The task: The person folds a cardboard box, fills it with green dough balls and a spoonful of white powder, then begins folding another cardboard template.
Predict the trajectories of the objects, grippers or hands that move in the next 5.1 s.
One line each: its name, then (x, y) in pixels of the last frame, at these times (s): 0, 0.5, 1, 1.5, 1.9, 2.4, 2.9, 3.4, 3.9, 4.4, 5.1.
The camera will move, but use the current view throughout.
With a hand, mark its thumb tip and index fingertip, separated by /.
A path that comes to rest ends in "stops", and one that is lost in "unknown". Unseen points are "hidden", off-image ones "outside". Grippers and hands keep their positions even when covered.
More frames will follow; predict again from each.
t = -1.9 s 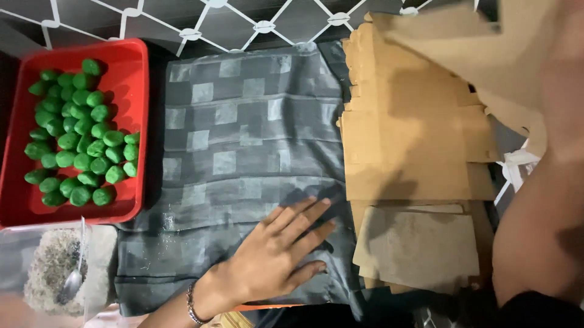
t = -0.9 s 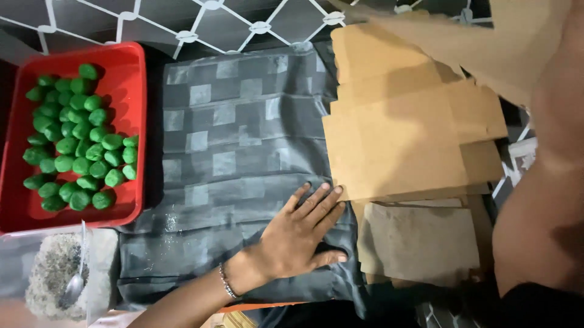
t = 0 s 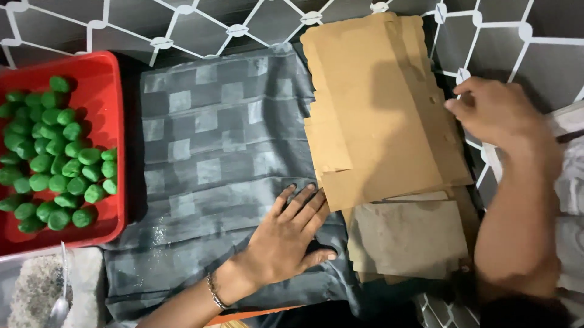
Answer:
brown cardboard box template with scalloped edge: (379, 117) (372, 120) (396, 114) (340, 95) (254, 170) (235, 173) (233, 169) stops
left hand: (335, 256)/(330, 202) (333, 256)/(328, 206) (333, 257)/(330, 206) (340, 301)/(352, 246) (313, 275)/(309, 257) (285, 229)/(258, 181) stops
right hand: (451, 102)/(456, 99) (447, 105)/(446, 95) (476, 66)/(477, 61) (479, 47)/(459, 40) (313, 153)/(294, 133) (292, 176)/(283, 165) (233, 139)/(233, 105) (211, 172)/(196, 141) (180, 160)/(156, 132) (202, 162)/(188, 141) (277, 141)/(260, 133)

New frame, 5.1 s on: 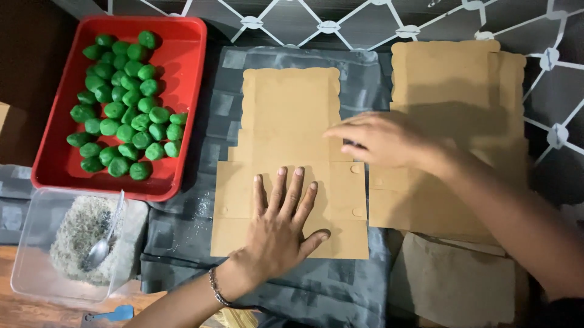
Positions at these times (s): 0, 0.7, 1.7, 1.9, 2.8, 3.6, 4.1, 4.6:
left hand: (329, 236)/(317, 183) (327, 237)/(317, 185) (329, 238)/(310, 180) (329, 244)/(310, 181) (332, 252)/(310, 181) (331, 251)/(309, 181) (332, 251)/(300, 185) (330, 246)/(302, 198)
right hand: (341, 149)/(325, 135) (262, 93)/(248, 83) (341, 204)/(338, 199) (335, 231)/(341, 228) (325, 133)/(314, 133) (266, 153)/(251, 159) (345, 172)/(332, 172) (338, 236)/(347, 239)

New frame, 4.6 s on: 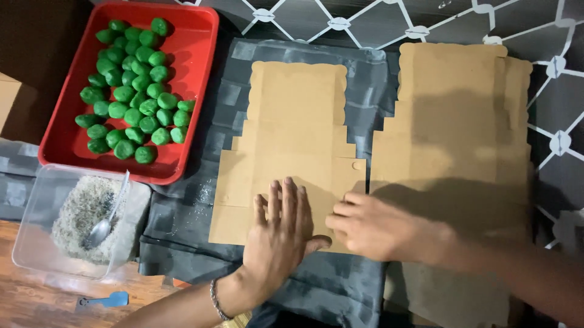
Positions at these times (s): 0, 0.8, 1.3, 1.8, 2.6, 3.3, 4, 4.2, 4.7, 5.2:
left hand: (327, 238)/(302, 189) (302, 247)/(305, 227) (305, 258)/(307, 224) (296, 253)/(301, 217) (250, 246)/(242, 213) (285, 241)/(250, 224) (283, 242)/(250, 221) (283, 242)/(248, 221) (279, 247)/(245, 221) (279, 248)/(247, 224)
right hand: (336, 229)/(345, 233) (264, 187)/(258, 191) (289, 63)/(267, 65) (266, 141)/(250, 144) (262, 251)/(273, 248) (354, 191)/(336, 194) (321, 81)/(321, 87) (292, 83)/(287, 88) (276, 210)/(275, 210) (320, 153)/(304, 144)

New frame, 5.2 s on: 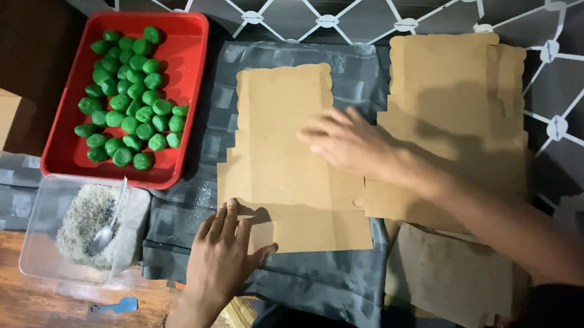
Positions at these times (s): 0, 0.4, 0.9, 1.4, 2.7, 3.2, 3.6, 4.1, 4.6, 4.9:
brown cardboard box template with scalloped edge: (289, 160) (291, 162) (285, 155) (282, 157) (265, 152) (314, 129) (304, 136) (289, 154) (290, 155) (294, 156)
left hand: (277, 245)/(245, 222) (276, 251)/(245, 217) (269, 247)/(246, 215) (265, 249)/(253, 223) (237, 225)/(223, 230) (278, 224)/(262, 188) (304, 263)/(290, 213) (296, 237)/(283, 193) stops
right hand: (315, 150)/(299, 141) (268, 248)/(248, 213) (310, 209)/(303, 179) (299, 232)/(294, 214) (313, 210)/(311, 196) (304, 293)/(299, 312) (300, 251)/(274, 212) (298, 228)/(277, 178) (295, 223)/(272, 169) (305, 125)/(300, 84)

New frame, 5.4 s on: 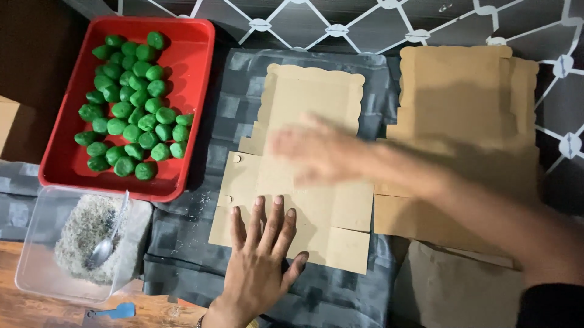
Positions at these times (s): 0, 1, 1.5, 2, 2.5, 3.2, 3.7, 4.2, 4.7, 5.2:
brown cardboard box template with scalloped edge: (303, 169) (300, 166) (301, 166) (300, 166) (293, 154) (302, 165) (306, 151) (312, 137) (307, 135) (306, 130)
left hand: (308, 256)/(294, 209) (307, 256)/(291, 212) (308, 254)/(292, 218) (307, 256)/(285, 208) (306, 257)/(265, 207) (274, 220)/(264, 176) (271, 194)/(261, 157) (293, 220)/(294, 186) (295, 215)/(286, 193) (270, 185)/(264, 178)
right hand: (294, 184)/(270, 154) (250, 195)/(235, 161) (246, 240)/(221, 208) (315, 136)/(308, 96) (301, 182)/(287, 138) (310, 245)/(291, 212) (312, 249)/(296, 210) (318, 228)/(311, 199) (318, 219)/(319, 200) (334, 187)/(311, 175)

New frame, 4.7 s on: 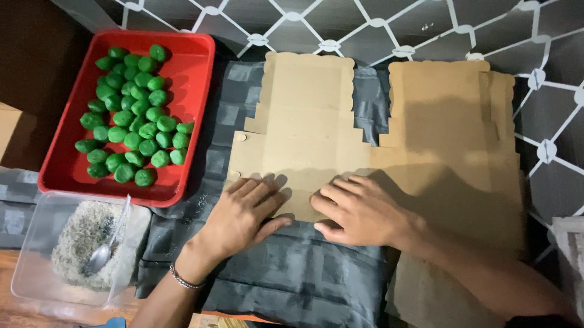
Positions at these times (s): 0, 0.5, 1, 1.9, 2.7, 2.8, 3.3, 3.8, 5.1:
brown cardboard box template with scalloped edge: (305, 142) (304, 137) (289, 136) (294, 130) stops
left hand: (294, 218)/(284, 197) (270, 190)/(264, 183) (264, 178)/(263, 165) (264, 183)/(278, 169) (292, 211)/(291, 186) (282, 199)/(281, 183) (291, 213)/(288, 188) (286, 208)/(288, 184) (288, 208)/(297, 187)
right hand: (315, 223)/(316, 205) (331, 192)/(309, 180) (328, 183)/(314, 165) (316, 196)/(305, 196) (312, 208)/(306, 194) (313, 203)/(308, 195) (314, 204)/(305, 192) (314, 200)/(305, 191) (316, 197)/(306, 193)

